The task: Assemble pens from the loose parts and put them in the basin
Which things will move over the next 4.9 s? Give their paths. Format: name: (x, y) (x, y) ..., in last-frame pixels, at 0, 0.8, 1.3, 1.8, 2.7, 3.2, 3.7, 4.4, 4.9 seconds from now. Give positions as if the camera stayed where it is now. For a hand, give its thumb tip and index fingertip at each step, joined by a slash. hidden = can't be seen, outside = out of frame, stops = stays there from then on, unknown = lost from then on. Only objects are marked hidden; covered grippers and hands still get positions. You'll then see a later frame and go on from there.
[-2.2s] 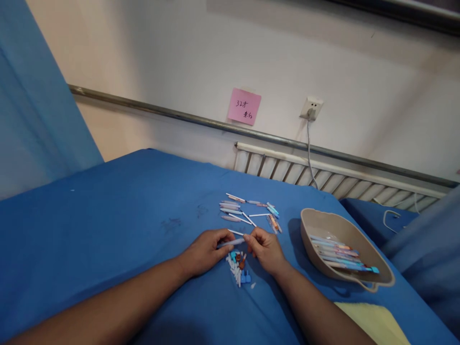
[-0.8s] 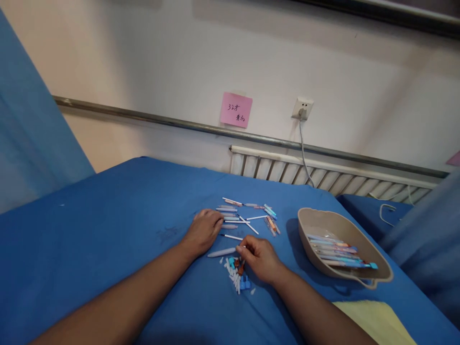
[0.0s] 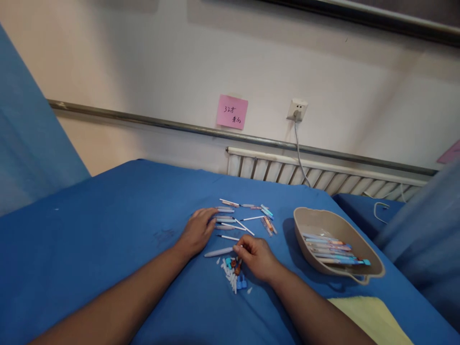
translucent grey pen front barrel: (219, 252) (231, 249) (214, 240) (213, 241) (219, 237) (213, 243) (218, 237) (222, 240) (223, 243)
orange patterned pen upper barrel: (267, 226) (267, 226) (267, 226) (267, 226) (267, 226) (268, 228) (264, 227) (241, 232) (238, 239)
left hand: (217, 221)/(221, 213) (231, 253)/(236, 253) (219, 235)/(222, 234) (220, 236)/(222, 235) (222, 238)/(225, 239) (220, 234)/(223, 242) (221, 236)/(223, 243) (223, 244)/(225, 243) (225, 247)/(227, 247)
right hand: (235, 248)/(237, 254) (245, 236)/(242, 248) (250, 231)/(249, 242) (256, 226)/(254, 235) (272, 221)/(273, 218) (270, 225)/(268, 224) (270, 227)/(270, 226) (247, 237)/(245, 240) (247, 239)/(243, 239)

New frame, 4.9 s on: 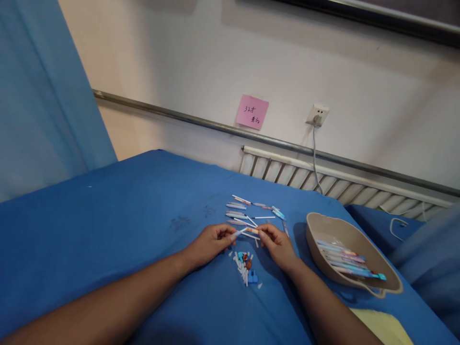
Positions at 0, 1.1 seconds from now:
orange patterned pen upper barrel: (252, 231) (252, 241)
right hand: (260, 233)/(255, 233) (249, 244)/(243, 243)

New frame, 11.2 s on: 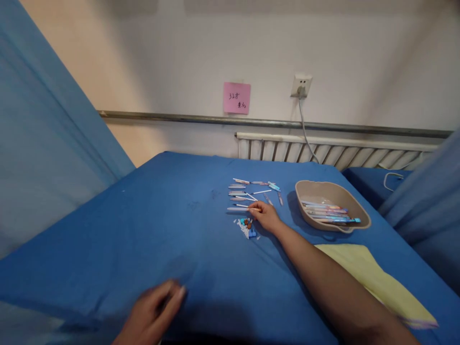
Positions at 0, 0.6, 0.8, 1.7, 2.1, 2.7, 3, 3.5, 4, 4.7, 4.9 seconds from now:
orange patterned pen upper barrel: (252, 210) (253, 207) (253, 205) (238, 197) (239, 198) (242, 200) (244, 202) stops
brown pen topper: (249, 226) (249, 226) (249, 226) (250, 227) (246, 222) (255, 200) (255, 202) (255, 206) (254, 207) (255, 202) (255, 202)
left hand: (195, 269)/(189, 283) (238, 211)/(242, 209) (237, 210)/(241, 211) (234, 204)/(235, 204) (233, 205)/(235, 205) (234, 206)/(237, 206) (235, 207)/(239, 207) stops
right hand: (250, 211)/(248, 211) (248, 208)/(248, 204) (249, 206)/(251, 205) (245, 227)/(250, 221) (245, 225)/(245, 218) (257, 200)/(254, 198) (258, 199)/(255, 200) (261, 204)/(255, 203) (257, 204)/(255, 205) (261, 196)/(257, 198) (259, 198)/(258, 201)

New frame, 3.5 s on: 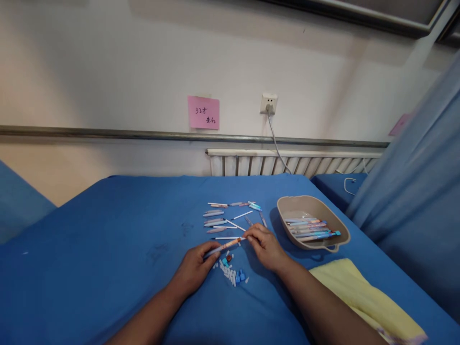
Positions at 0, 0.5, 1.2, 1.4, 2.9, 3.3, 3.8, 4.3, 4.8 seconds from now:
translucent grey pen front barrel: (214, 251) (214, 252) (216, 250) (215, 250) (279, 217) (310, 217) hidden hidden hidden
orange patterned pen upper barrel: (231, 243) (231, 245) (232, 241) (231, 241) (291, 209) (321, 216) (320, 220) hidden hidden
brown pen topper: (242, 240) (241, 242) (242, 236) (242, 236) (302, 201) (331, 215) (331, 221) (330, 231) (330, 231)
left hand: (221, 252)/(226, 250) (222, 252)/(227, 254) (222, 252)/(227, 250) (221, 251)/(225, 250) (284, 221)/(282, 221) (308, 221)/(304, 220) (312, 226)/(308, 221) (260, 221)/(257, 218) (210, 259)/(212, 257)

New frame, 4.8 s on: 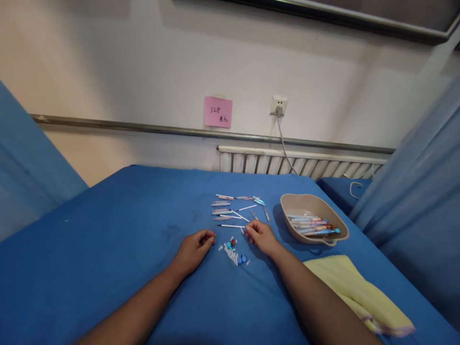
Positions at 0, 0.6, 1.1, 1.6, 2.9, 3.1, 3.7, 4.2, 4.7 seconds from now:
translucent grey pen front barrel: (223, 218) (223, 218) (223, 222) (222, 223) (217, 220) (216, 220) (219, 225) (222, 234) (219, 222)
white pen refill: (231, 226) (226, 226) (225, 227) (228, 226) (232, 215) (232, 216) (231, 222) (228, 230) (225, 210)
left hand: (214, 238)/(216, 238) (215, 223)/(219, 217) (217, 225)/(219, 225) (217, 223)/(220, 221) (214, 222)/(218, 219) (214, 222)/(218, 219) (218, 226)/(222, 224) (224, 236)/(231, 235) (221, 225)/(224, 226)
right hand: (246, 226)/(247, 233) (240, 227)/(238, 222) (238, 229)/(237, 230) (239, 230)/(238, 231) (248, 214)/(249, 221) (249, 213)/(249, 221) (242, 219)/(242, 224) (235, 226)/(234, 228) (257, 207)/(250, 211)

